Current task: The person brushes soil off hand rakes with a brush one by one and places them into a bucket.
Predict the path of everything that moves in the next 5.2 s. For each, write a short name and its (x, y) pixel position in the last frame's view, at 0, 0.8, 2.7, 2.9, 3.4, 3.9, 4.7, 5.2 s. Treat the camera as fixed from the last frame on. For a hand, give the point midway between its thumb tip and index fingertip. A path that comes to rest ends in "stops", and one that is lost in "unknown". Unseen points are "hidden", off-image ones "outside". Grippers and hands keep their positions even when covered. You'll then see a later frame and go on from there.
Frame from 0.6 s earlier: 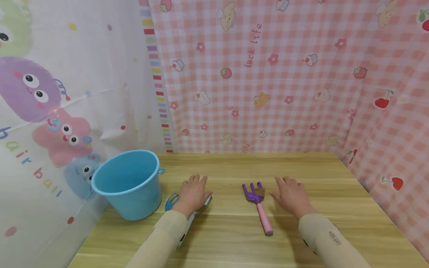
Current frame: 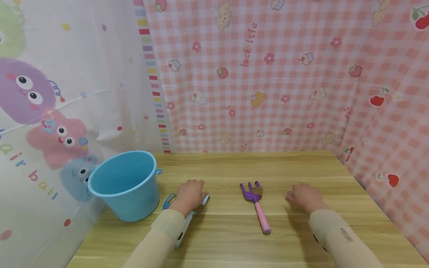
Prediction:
light blue hand rake: (191, 216) (191, 216) (195, 209) (198, 208) (202, 203) (206, 197) (216, 194) (215, 194)
dusty pink brush: hidden (301, 203) (297, 200) (296, 199) (292, 195) (284, 191) (256, 187) (244, 189)
left hand: (205, 186) (200, 194) (190, 214) (192, 212) (197, 205) (202, 200) (211, 195) (210, 196)
right hand: (286, 192) (303, 209) (299, 203) (297, 203) (292, 199) (283, 195) (255, 189) (244, 195)

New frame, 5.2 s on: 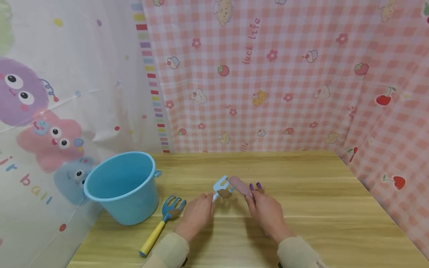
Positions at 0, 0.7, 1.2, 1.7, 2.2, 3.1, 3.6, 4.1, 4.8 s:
light blue hand rake: (216, 196) (221, 202) stops
dusty pink brush: (245, 191) (240, 198) (237, 200) (246, 196) (239, 199) (248, 195) stops
left hand: (211, 199) (214, 205) (213, 204) (213, 207) stops

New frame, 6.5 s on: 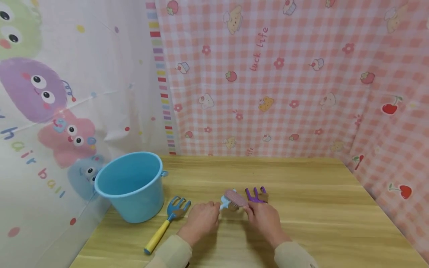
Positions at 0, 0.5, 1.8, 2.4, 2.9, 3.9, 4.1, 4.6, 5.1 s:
dusty pink brush: (241, 203) (250, 200) (243, 202) (244, 200) (247, 197) (245, 198) (248, 197) stops
right hand: (243, 205) (249, 203) (245, 203) (245, 202) (247, 198) (245, 197) (247, 198) (249, 198) (250, 201)

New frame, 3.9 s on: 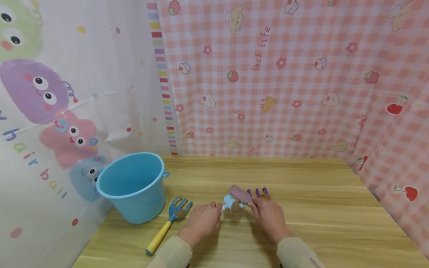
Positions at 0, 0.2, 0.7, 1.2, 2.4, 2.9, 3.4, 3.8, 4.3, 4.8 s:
right hand: (247, 198) (249, 199) (251, 199) (252, 203) (249, 201) (254, 200) (245, 206) (250, 203) (245, 209) (246, 208)

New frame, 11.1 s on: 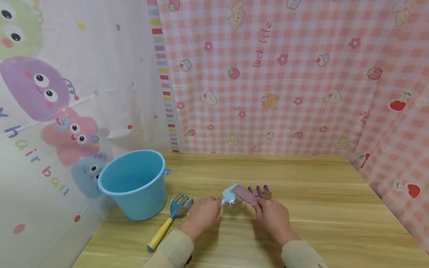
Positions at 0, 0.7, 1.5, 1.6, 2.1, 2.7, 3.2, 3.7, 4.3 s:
dusty pink brush: (250, 198) (263, 198) (257, 196) (259, 197) (255, 196) (249, 199) (251, 197) (245, 200) (253, 197)
right hand: (250, 200) (261, 198) (256, 199) (258, 198) (254, 200) (248, 201) (252, 200) (246, 204) (253, 200)

